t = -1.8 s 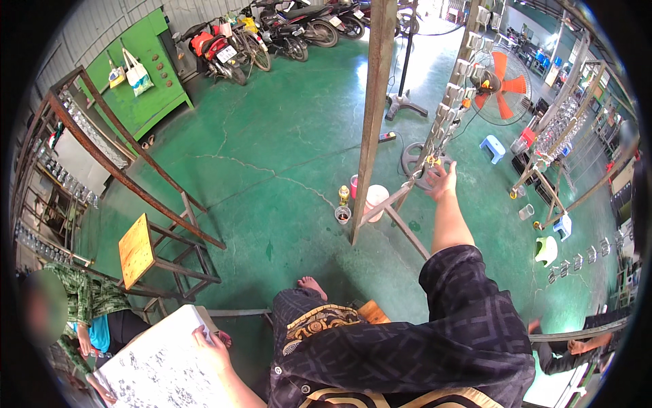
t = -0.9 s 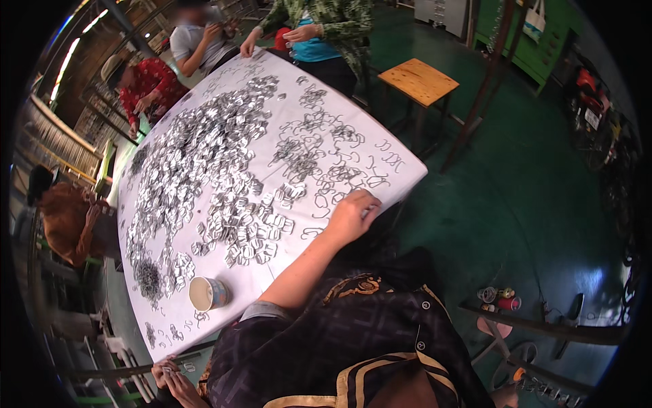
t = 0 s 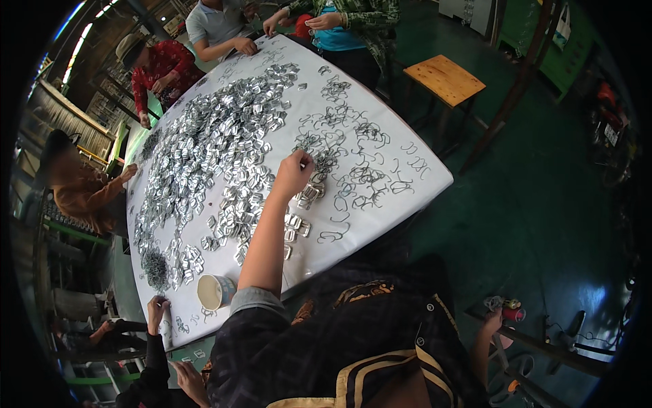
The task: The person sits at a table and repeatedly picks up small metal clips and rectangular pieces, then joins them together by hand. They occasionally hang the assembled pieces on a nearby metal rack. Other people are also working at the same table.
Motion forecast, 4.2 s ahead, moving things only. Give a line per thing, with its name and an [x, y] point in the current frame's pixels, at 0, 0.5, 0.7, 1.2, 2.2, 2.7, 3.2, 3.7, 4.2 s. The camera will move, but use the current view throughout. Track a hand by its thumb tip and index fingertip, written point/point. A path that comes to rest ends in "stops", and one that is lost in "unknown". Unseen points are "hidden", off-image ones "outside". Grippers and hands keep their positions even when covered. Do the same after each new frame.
metal buckle with wire hook: [343, 204] [318, 196] [404, 230] [487, 259] [518, 306] [510, 297] [507, 292] [516, 313] [487, 395]
left hand: [313, 167]/[311, 164] [325, 198]/[323, 194] [392, 229]/[394, 226] [472, 252]/[474, 247] [515, 306]/[517, 303] [508, 294]/[509, 291] [505, 288]/[507, 286] [515, 310]/[518, 307] [488, 392]/[492, 389]
right hand: [500, 306]/[496, 305] [456, 244]/[449, 242] [431, 234]/[414, 237] [483, 266]/[487, 261] [509, 403]/[505, 403] [528, 388]/[528, 396] [526, 392]/[526, 394] outside/[511, 407] outside

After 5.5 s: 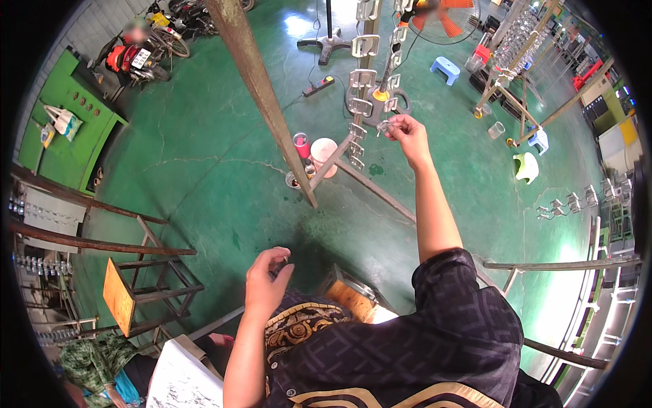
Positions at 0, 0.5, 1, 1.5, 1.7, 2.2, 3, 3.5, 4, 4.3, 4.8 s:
long chain of metal buckles: [395, 61] [374, 60] [374, 60] hidden hidden hidden hidden hidden hidden hidden hidden
left hand: [289, 267]/[284, 254] [233, 308]/[227, 302] [252, 334]/[246, 330] [249, 354]/[244, 353] [247, 370]/[241, 369] outside outside outside outside outside outside
right hand: [390, 129]/[388, 123] [390, 174]/[390, 175] [273, 265]/[271, 264] [247, 314]/[246, 313] [253, 316]/[252, 315] [254, 315]/[253, 313] [250, 316]/[251, 316] [251, 317]/[251, 316] [254, 319]/[254, 317] [254, 323]/[254, 321] [214, 365]/[208, 366]

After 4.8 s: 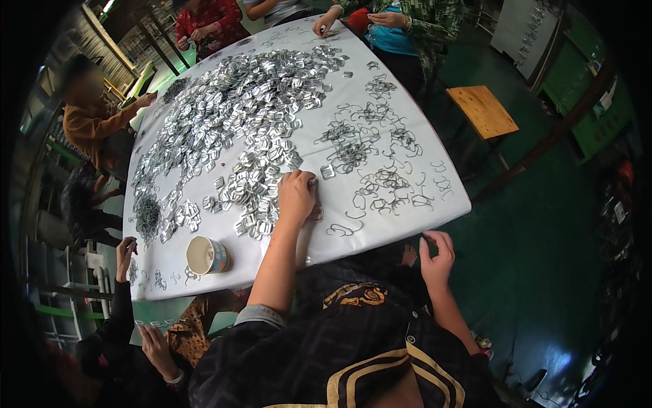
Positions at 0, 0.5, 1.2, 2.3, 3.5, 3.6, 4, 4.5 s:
short chain of metal buckles and hooks: hidden hidden hidden [309, 166] [309, 166] [309, 166] [310, 160] [396, 202]
left hand: [314, 185]/[312, 178] [324, 185]/[321, 174] [317, 167]/[311, 161] [372, 140]/[359, 133] [372, 145]/[362, 141] [379, 153]/[370, 148] [317, 168]/[315, 162] [386, 182]/[389, 176]
right hand: [423, 242]/[426, 235] [384, 204]/[400, 180] [384, 204]/[402, 180] [308, 279]/[310, 249] [292, 317]/[293, 290] [300, 311]/[301, 285] [380, 222]/[384, 218] [408, 206]/[399, 199]

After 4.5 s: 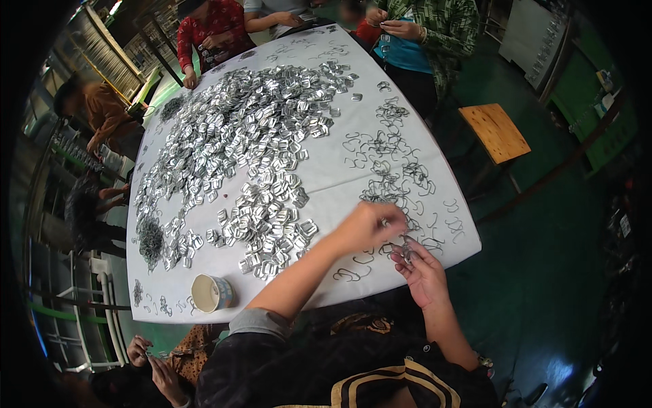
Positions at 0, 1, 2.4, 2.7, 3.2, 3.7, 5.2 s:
short chain of metal buckles and hooks: [403, 250] [401, 262] [294, 273] [337, 273] [364, 275] [414, 250] [410, 278]
rectangular metal buckle: hidden hidden [325, 248] [352, 253] [370, 264] hidden hidden
left hand: [393, 227]/[397, 220] [340, 204]/[340, 204] [295, 269]/[292, 266] [332, 269]/[330, 266] [353, 271]/[352, 268] [355, 163]/[357, 151] [342, 199]/[340, 197]
right hand: [415, 250]/[406, 240] [400, 267]/[403, 252] [324, 253]/[327, 245] [349, 263]/[349, 259] [370, 273]/[374, 270] [416, 258]/[419, 253] [415, 277]/[417, 270]

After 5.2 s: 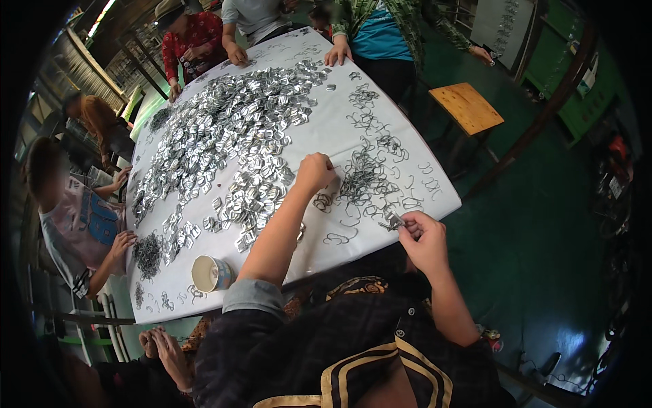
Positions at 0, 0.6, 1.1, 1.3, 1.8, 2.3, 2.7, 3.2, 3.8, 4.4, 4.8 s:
short chain of metal buckles and hooks: [393, 221] [372, 210] [330, 207] [324, 208] [271, 215] [304, 217] [331, 185] [358, 170] [436, 189] [369, 196] [330, 210]
rectangular metal buckle: hidden hidden hidden hidden hidden [314, 196] [331, 178] [362, 158] [442, 183] [373, 193] hidden
left hand: [328, 172]/[327, 171] [320, 197]/[322, 193] [323, 216]/[319, 212] [316, 214]/[313, 209] [269, 218]/[262, 216] [303, 220]/[297, 217] [328, 202]/[323, 195] [339, 183]/[336, 174] [313, 199]/[315, 197] [343, 205]/[338, 199] [323, 208]/[317, 202]
right hand: [401, 226]/[402, 220] [379, 216]/[380, 208] [342, 213]/[339, 204] [333, 214]/[331, 206] [310, 222]/[309, 212] [318, 200]/[318, 200] [335, 184]/[335, 179] [368, 167]/[369, 164] [444, 192]/[448, 186] [378, 200]/[383, 195] [336, 209]/[341, 203]

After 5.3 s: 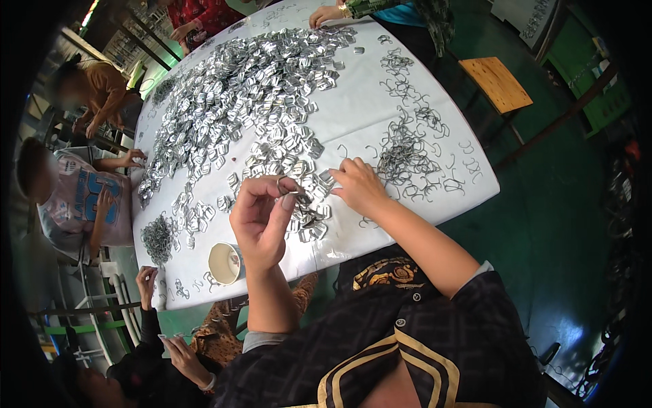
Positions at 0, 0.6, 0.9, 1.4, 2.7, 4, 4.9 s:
short chain of metal buckles and hooks: [302, 202] [359, 179] [383, 157] [431, 149] [321, 196] [451, 242] [450, 251]
rectangular metal buckle: [330, 178] [354, 158] [388, 141] [431, 137] hidden hidden hidden
left hand: [291, 200]/[280, 194] [358, 180]/[350, 177] [364, 163]/[363, 157] [351, 179]/[349, 179] [293, 187]/[279, 183] [443, 249]/[445, 237] [348, 187]/[347, 185]
right hand: [335, 189]/[336, 181] [367, 159]/[367, 153] [399, 144]/[401, 141] [437, 141]/[438, 140] [368, 172]/[367, 167] [478, 241]/[481, 235] [473, 251]/[473, 249]

